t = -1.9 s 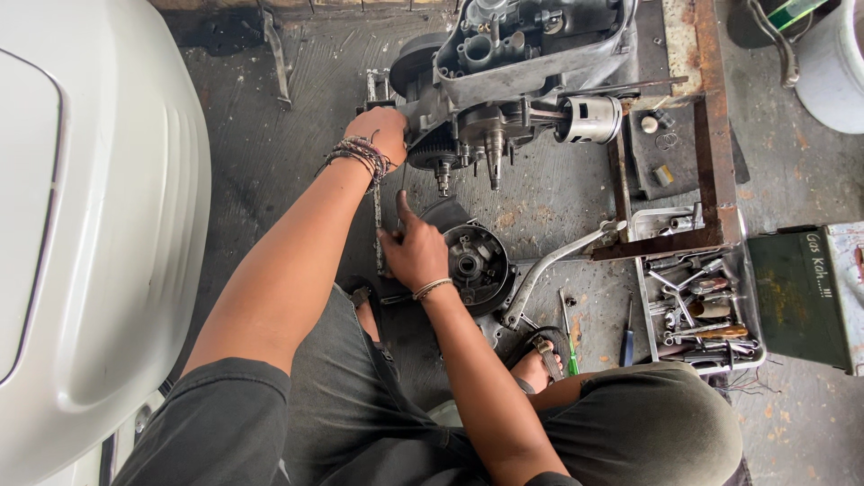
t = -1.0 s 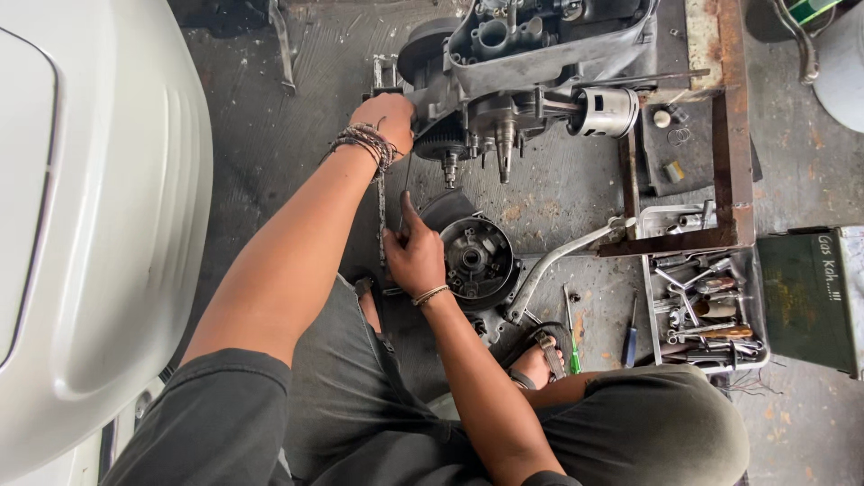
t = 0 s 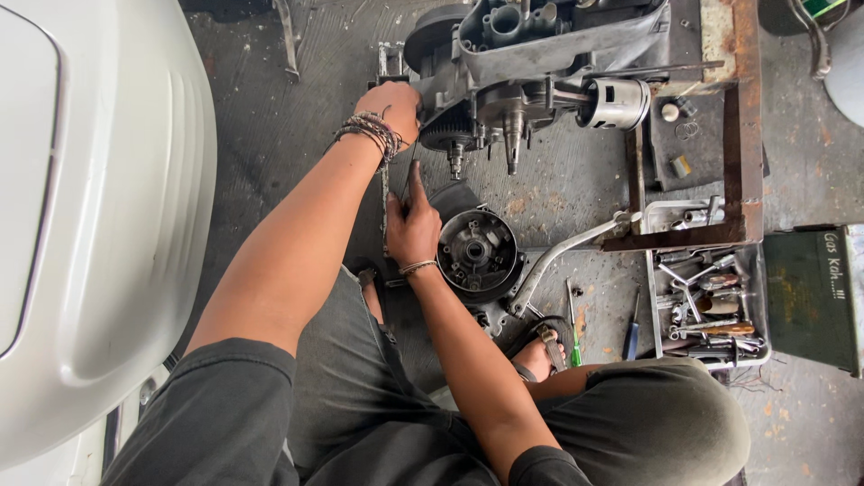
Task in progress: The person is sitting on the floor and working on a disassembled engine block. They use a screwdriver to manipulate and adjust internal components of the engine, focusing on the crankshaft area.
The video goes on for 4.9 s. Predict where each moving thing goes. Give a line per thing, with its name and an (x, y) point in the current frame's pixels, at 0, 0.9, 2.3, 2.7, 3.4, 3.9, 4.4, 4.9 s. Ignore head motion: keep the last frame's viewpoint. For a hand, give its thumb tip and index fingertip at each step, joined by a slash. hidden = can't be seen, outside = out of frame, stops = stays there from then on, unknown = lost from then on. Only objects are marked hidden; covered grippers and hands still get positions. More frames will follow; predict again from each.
thin metal screwdriver: (414, 162) (415, 166) (471, 194) (469, 188) (469, 174) stops
left hand: (415, 121)/(407, 126) (415, 122)/(407, 128) (441, 168)/(438, 149) (448, 175)/(446, 149) (450, 173)/(446, 152) (449, 175)/(447, 152) (447, 178)/(445, 154) (457, 167)/(431, 182)
right hand: (393, 197)/(418, 160) (397, 207)/(417, 169) (453, 242)/(468, 203) (461, 234)/(468, 196) (467, 218)/(467, 180) (451, 222)/(463, 187) stops

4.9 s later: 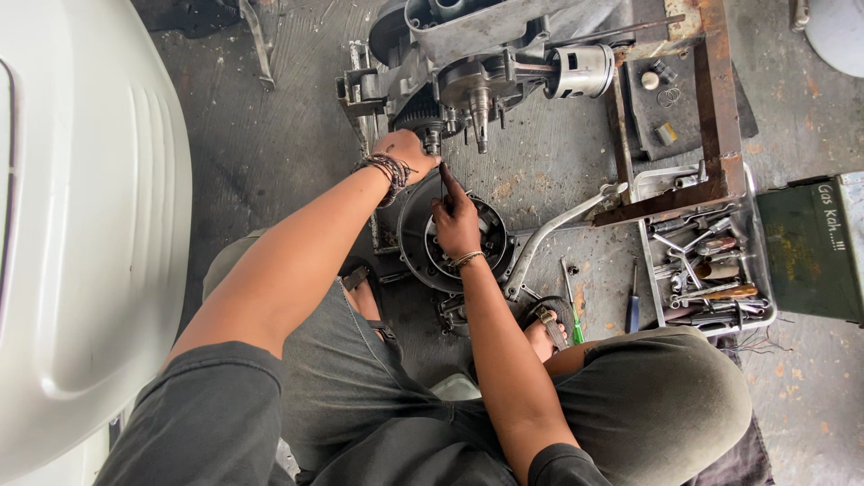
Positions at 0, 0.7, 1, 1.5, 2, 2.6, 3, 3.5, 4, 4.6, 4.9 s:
left hand: (435, 155)/(411, 173) (435, 158)/(427, 173) (437, 157)/(427, 171) (443, 157)/(437, 168) (445, 159)/(439, 172) (435, 151)/(439, 161) (433, 149)/(437, 165) (433, 148)/(436, 162) (433, 145)/(433, 161) (435, 146)/(435, 165) (403, 130)/(405, 150)

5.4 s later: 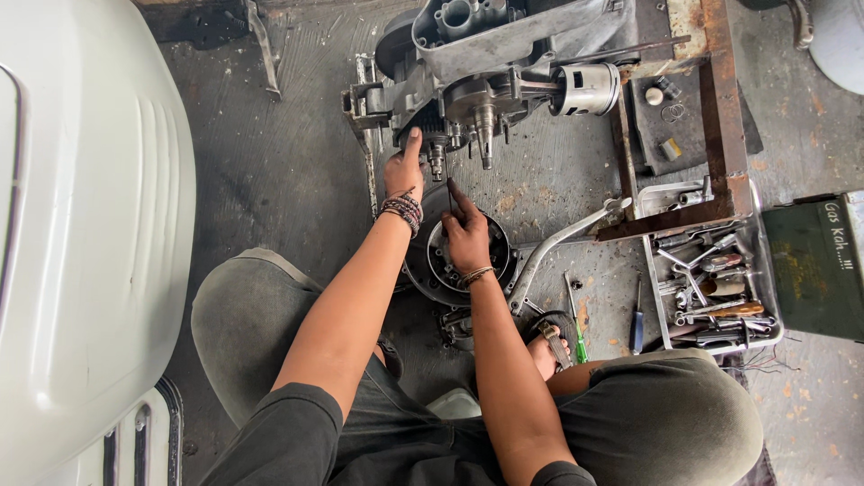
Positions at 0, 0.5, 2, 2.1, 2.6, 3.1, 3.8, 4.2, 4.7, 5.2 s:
thin metal screwdriver: (448, 178) (448, 178) (447, 179) (447, 177) (448, 177) (472, 180) (470, 175) (465, 166) (466, 154) (466, 162)
left hand: (416, 133)/(416, 170) (415, 135)/(420, 163) (413, 133)/(409, 156) (414, 134)/(409, 156) (415, 132)/(408, 156) (417, 127)/(405, 155) (437, 144)/(420, 131) (446, 185)/(440, 136) (447, 183)/(467, 131) (447, 179)/(467, 137)
right hand: (445, 217)/(447, 181) (444, 218)/(447, 183) (457, 214)/(448, 186) (458, 213)/(450, 183) (461, 210)/(451, 182) (479, 220)/(469, 184) (471, 214)/(467, 177) (463, 204)/(461, 167) (464, 190)/(461, 152) (457, 193)/(460, 157)

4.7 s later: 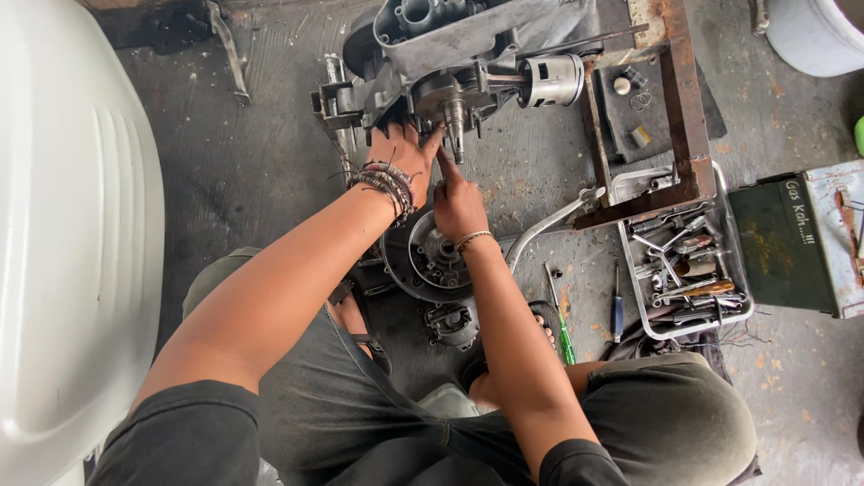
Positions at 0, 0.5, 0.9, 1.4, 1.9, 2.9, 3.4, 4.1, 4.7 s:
left hand: (423, 181)/(439, 128) (423, 177)/(440, 134) (421, 183)/(439, 136) (421, 192)/(433, 126) (421, 187)/(434, 125) (412, 186)/(429, 129) (411, 170)/(425, 135) (419, 128)/(417, 126) (417, 124)/(412, 132)
right hand: (440, 187)/(435, 150) (433, 190)/(434, 155) (429, 187)/(432, 145) (433, 177)/(435, 141) (431, 170)/(436, 134) (426, 179)/(437, 143) (423, 179)/(434, 141) (426, 179)/(437, 140) (424, 171)/(437, 128)

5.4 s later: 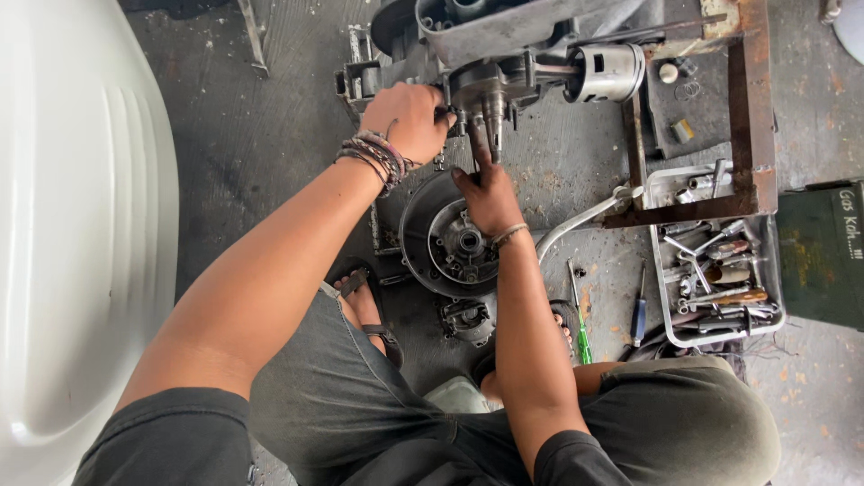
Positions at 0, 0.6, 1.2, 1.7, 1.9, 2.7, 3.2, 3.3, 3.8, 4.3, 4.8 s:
right hand: (456, 173)/(472, 121) (454, 175)/(472, 125) (455, 179)/(474, 131) (455, 180)/(472, 128) (457, 186)/(475, 138) (460, 191)/(474, 141) (455, 180)/(474, 131) (456, 178)/(472, 128) (455, 185)/(474, 136) (455, 191)/(473, 139) (455, 192)/(474, 143)

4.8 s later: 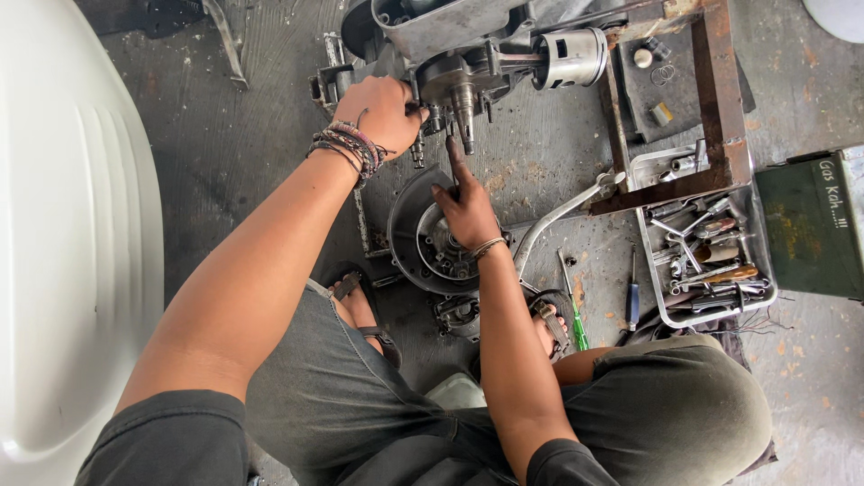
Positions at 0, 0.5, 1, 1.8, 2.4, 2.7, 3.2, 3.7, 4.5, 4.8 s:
thin metal screwdriver: (451, 143) (452, 143) (450, 139) (451, 140) (454, 135) (457, 145) (456, 141) (462, 156) (455, 176) (461, 154)
right hand: (435, 188)/(451, 137) (436, 184)/(449, 132) (435, 174)/(449, 120) (434, 184)/(449, 134) (436, 169)/(447, 142) (446, 184)/(454, 143) (440, 181)/(448, 148) (449, 186)/(456, 156) (449, 206)/(450, 168) (451, 191)/(458, 153)

